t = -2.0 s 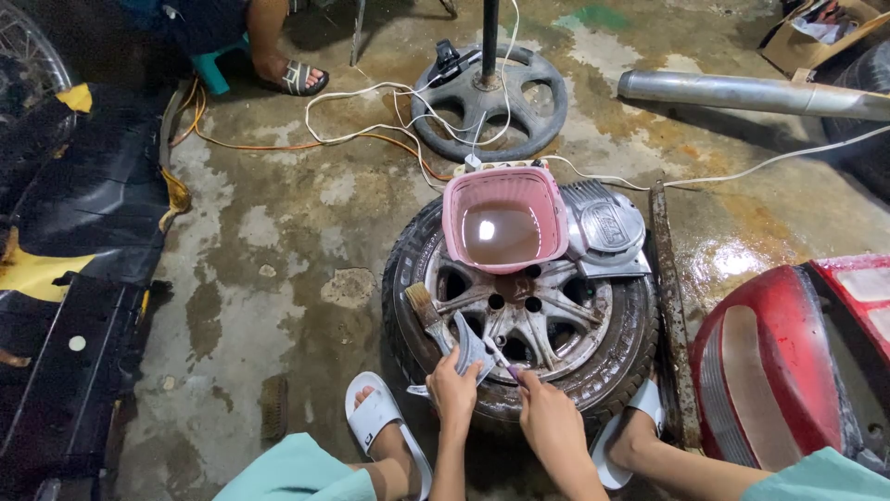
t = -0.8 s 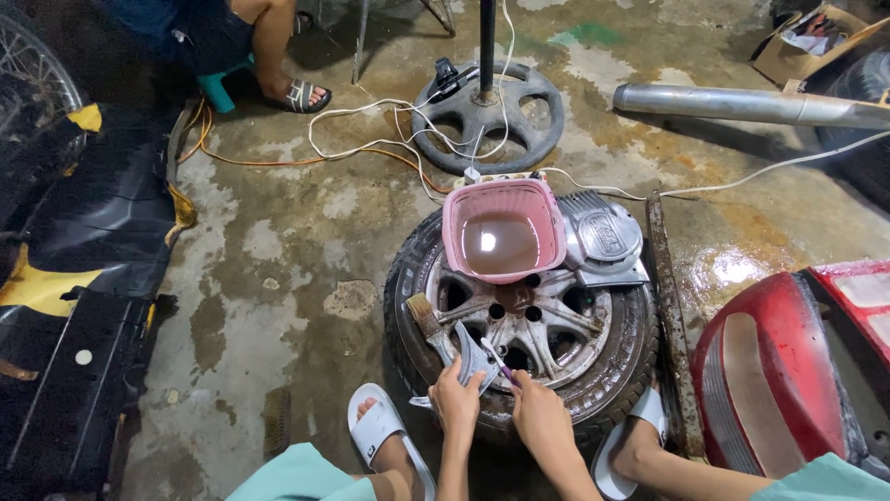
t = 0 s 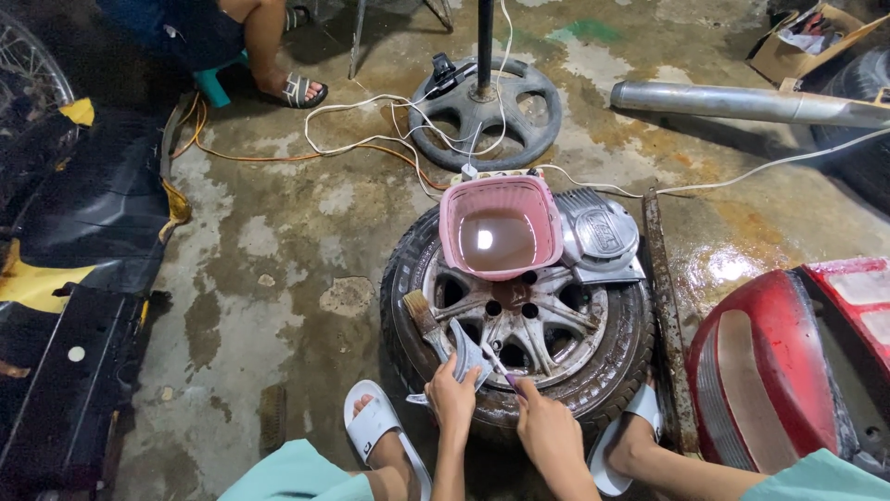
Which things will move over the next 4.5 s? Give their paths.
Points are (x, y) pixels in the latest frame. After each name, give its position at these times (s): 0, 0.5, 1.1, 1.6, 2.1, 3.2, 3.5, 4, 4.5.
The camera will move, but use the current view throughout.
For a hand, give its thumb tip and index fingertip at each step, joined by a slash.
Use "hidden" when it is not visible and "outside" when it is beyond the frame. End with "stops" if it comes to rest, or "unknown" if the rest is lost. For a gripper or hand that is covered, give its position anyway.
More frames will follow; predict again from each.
gray metal bracket: (467, 355) (468, 355) (470, 354) (452, 348) (389, 353) (445, 342) (444, 345) stops
purple and white toothbrush: (508, 373) (500, 363) (498, 361) (484, 361) (442, 351) (579, 344) (514, 359) (469, 359) (470, 370)
paintbrush with pale green handle: (434, 334) (434, 334) (434, 334) (434, 334) (430, 330) (557, 348) (549, 349) stops
left hand: (477, 367)/(453, 353) (478, 367)/(454, 353) (479, 367)/(455, 354) (463, 360)/(436, 346) (398, 362)/(374, 353) (452, 352)/(432, 338) (457, 371)/(426, 344) (447, 369)/(425, 345) (448, 369)/(424, 346)
right hand: (519, 404)/(519, 389) (517, 391)/(514, 378) (513, 385)/(510, 373) (497, 387)/(495, 371) (453, 365)/(456, 366) (563, 375)/(591, 369) (517, 370)/(517, 359) (475, 384)/(471, 365) (475, 397)/(471, 384)

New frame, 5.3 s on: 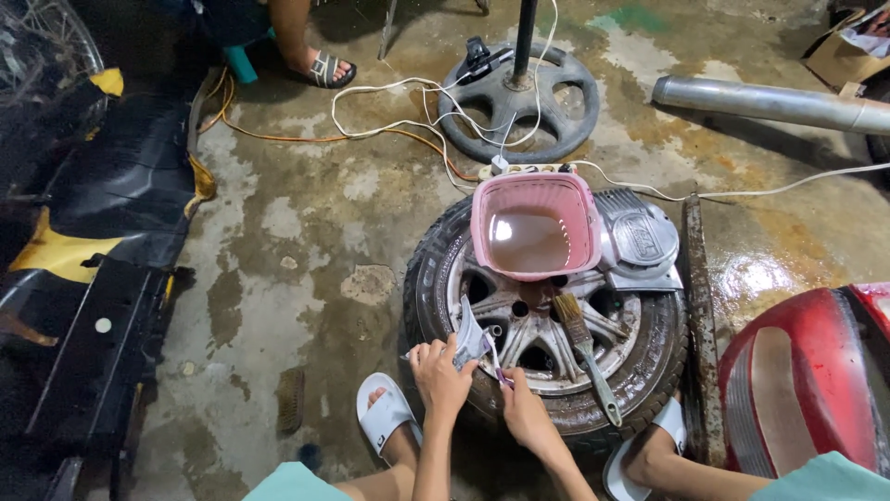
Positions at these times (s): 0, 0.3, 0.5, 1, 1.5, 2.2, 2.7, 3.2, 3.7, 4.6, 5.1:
purple and white toothbrush: (499, 372) (496, 359) (498, 370) (500, 367) (501, 365) (500, 352) (501, 355) (503, 357) (500, 363) (504, 361) (505, 368)
right hand: (504, 385)/(502, 380) (503, 398)/(496, 368) (504, 388)/(498, 381) (504, 389)/(499, 378) (516, 407)/(505, 375) (512, 383)/(502, 361) (517, 387)/(504, 369) (517, 392)/(506, 369) (515, 396)/(504, 380) (511, 380)/(507, 373) (511, 389)/(507, 380)

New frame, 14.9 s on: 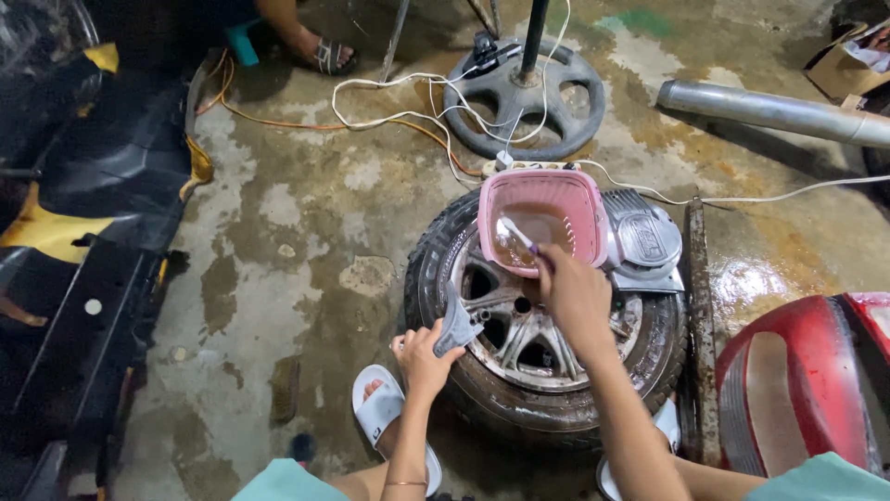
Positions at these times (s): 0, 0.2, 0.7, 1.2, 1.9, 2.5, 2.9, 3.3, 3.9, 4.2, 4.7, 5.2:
purple and white toothbrush: (531, 246) (502, 317) (491, 344) (491, 344) (493, 346) (493, 341) (492, 343) (490, 344) (500, 346) (505, 352) (498, 342) (498, 354)
right hand: (537, 268)/(535, 258) (513, 342)/(509, 323) (500, 378)/(498, 345) (500, 386)/(498, 345) (502, 386)/(501, 347) (501, 378)/(500, 345) (501, 373)/(497, 347) (495, 373)/(493, 349) (508, 394)/(507, 348) (517, 400)/(513, 356) (507, 371)/(502, 345) (507, 390)/(506, 355)

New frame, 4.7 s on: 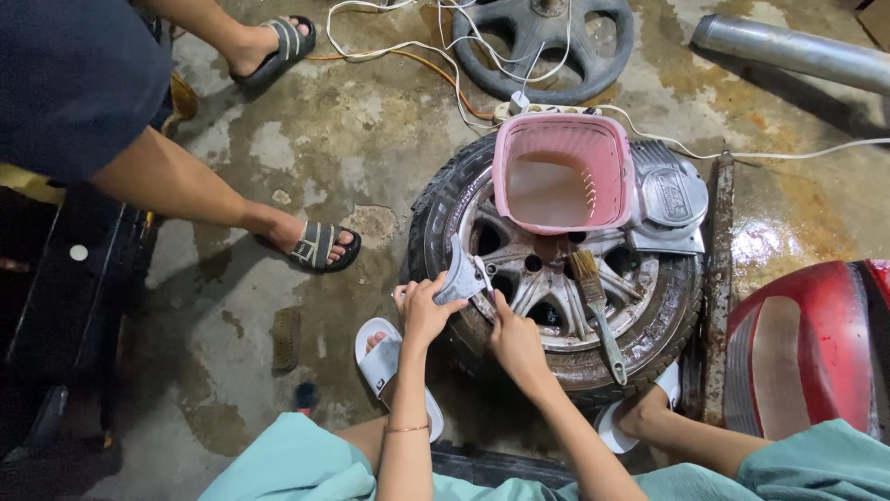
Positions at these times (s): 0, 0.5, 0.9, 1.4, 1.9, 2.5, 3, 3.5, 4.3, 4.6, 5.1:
purple and white toothbrush: (491, 291) (490, 303) (489, 301) (483, 316) (488, 314) (475, 292) (477, 288) (496, 280) stops
right hand: (498, 320)/(494, 294) (498, 339)/(498, 304) (492, 335)/(495, 305) (492, 357)/(492, 320) (498, 348)/(495, 312) (487, 327)/(480, 291) (487, 319)/(481, 289) (504, 303)/(501, 275) (514, 313)/(499, 285) (516, 316)/(500, 289) (516, 313)/(504, 283)

